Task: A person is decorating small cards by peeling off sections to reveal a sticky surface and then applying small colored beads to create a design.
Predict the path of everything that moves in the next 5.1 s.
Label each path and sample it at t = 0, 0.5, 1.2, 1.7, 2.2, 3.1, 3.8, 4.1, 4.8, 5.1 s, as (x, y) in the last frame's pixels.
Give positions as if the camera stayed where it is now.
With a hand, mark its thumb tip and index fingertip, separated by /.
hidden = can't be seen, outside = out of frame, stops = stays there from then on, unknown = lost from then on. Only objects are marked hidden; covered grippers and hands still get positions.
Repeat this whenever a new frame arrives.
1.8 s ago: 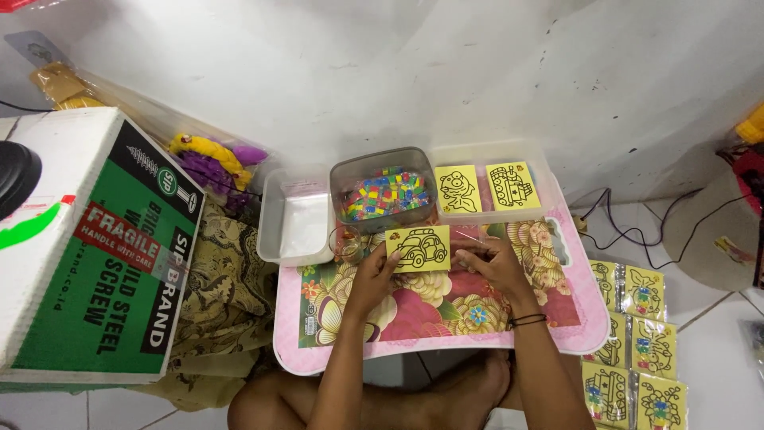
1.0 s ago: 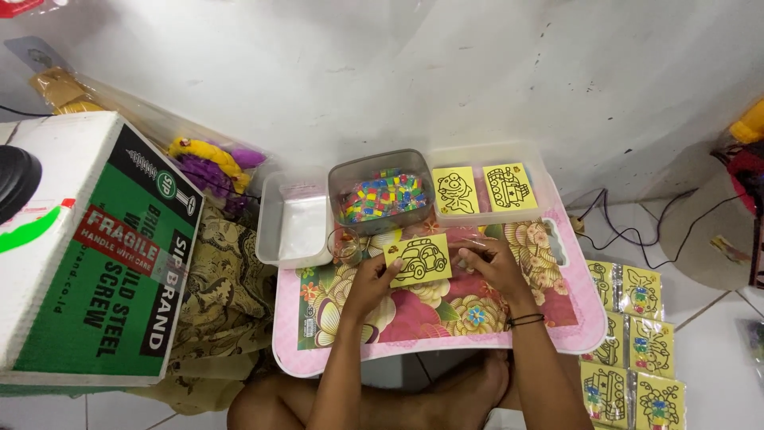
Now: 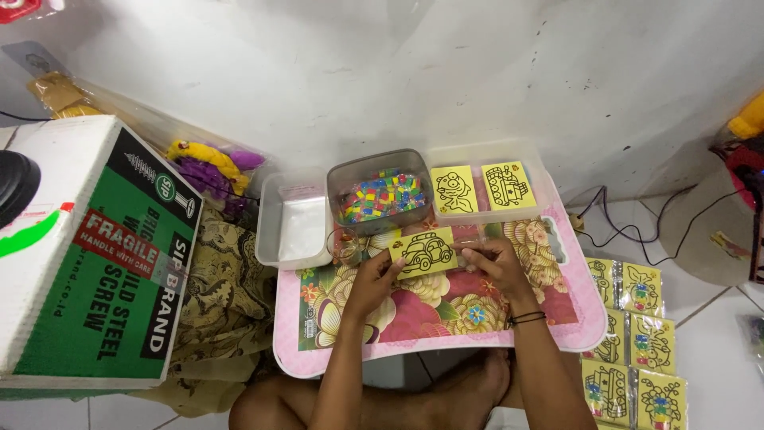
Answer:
right hand: (464, 253)/(458, 245) (465, 256)/(457, 252) (465, 253)/(454, 246) (467, 253)/(456, 247) (462, 256)/(451, 245) (458, 251)/(454, 260) (492, 209)/(484, 200) (378, 196)/(367, 180) (385, 226)/(368, 199) (414, 213)/(389, 181)

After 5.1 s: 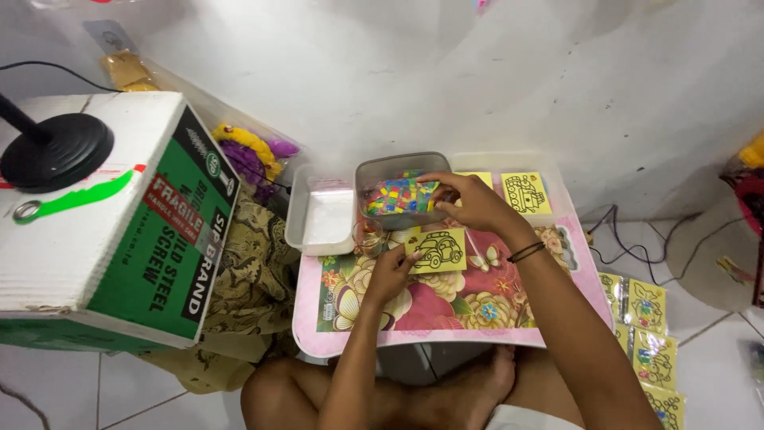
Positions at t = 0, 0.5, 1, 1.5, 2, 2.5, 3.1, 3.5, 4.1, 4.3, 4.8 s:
yellow car card in clear plastic sleeve: (436, 251) (439, 248) (439, 248) (441, 248) (444, 255) (451, 268) stops
small packet of colored beads: (437, 196) (503, 231) (499, 248) (466, 246) (443, 248) (444, 255) (435, 256) stops
left hand: (419, 256)/(420, 264) (422, 253)/(424, 259) (421, 251)/(427, 255) (421, 255)/(426, 259) (425, 258)/(428, 264) (438, 265)/(433, 268) (431, 265)/(430, 269) (429, 265)/(429, 268) (429, 266)/(426, 272) (430, 265)/(427, 273) (435, 260)/(425, 274)
right hand: (441, 209)/(420, 178) (516, 238)/(510, 226) (515, 246)/(510, 234) (479, 247)/(484, 230) (462, 252)/(466, 228) (460, 258)/(471, 259) (454, 263)/(460, 259) (453, 267)/(458, 264) (452, 264)/(454, 260) (454, 257)/(455, 259) (464, 265)/(458, 262)

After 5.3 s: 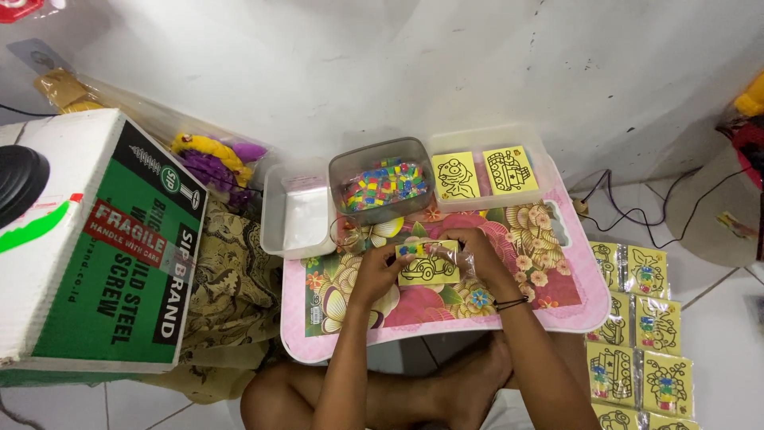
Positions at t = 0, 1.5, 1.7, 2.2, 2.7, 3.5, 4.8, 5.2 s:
yellow car card in clear plastic sleeve: (427, 262) (425, 262) (425, 262) (426, 263) (421, 258) (420, 258) (410, 271) (414, 271)
left hand: (410, 254)/(411, 264) (412, 260)/(409, 261) (411, 257)/(409, 263) (411, 260)/(411, 261) (407, 255)/(409, 250) (405, 253)/(408, 248) (401, 266)/(397, 244) (400, 269)/(398, 245)
right hand: (432, 254)/(436, 251) (432, 254)/(437, 252) (433, 247)/(438, 248) (435, 255)/(439, 254) (435, 254)/(441, 252) (436, 253)/(442, 246) (350, 253)/(347, 249) (357, 248)/(351, 246)

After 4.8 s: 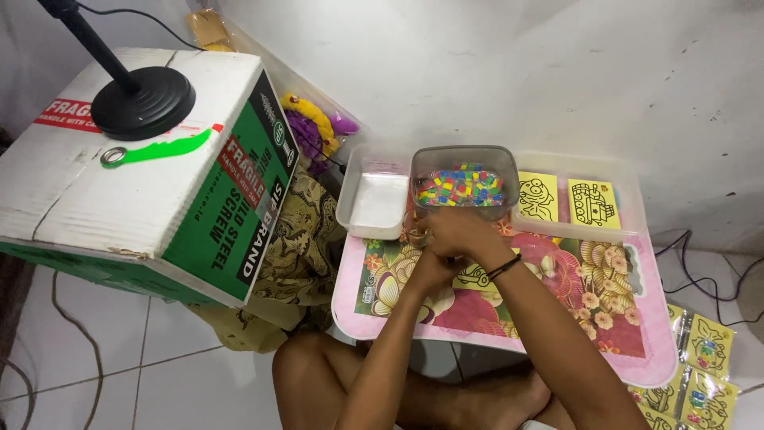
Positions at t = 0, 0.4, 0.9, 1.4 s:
left hand: (465, 268)/(465, 246) (465, 270)/(467, 247) (469, 264)/(471, 253) (478, 258)/(463, 266)
right hand: (429, 240)/(423, 236) (436, 238)/(429, 234) (433, 231)/(430, 232) (444, 213)/(442, 215)

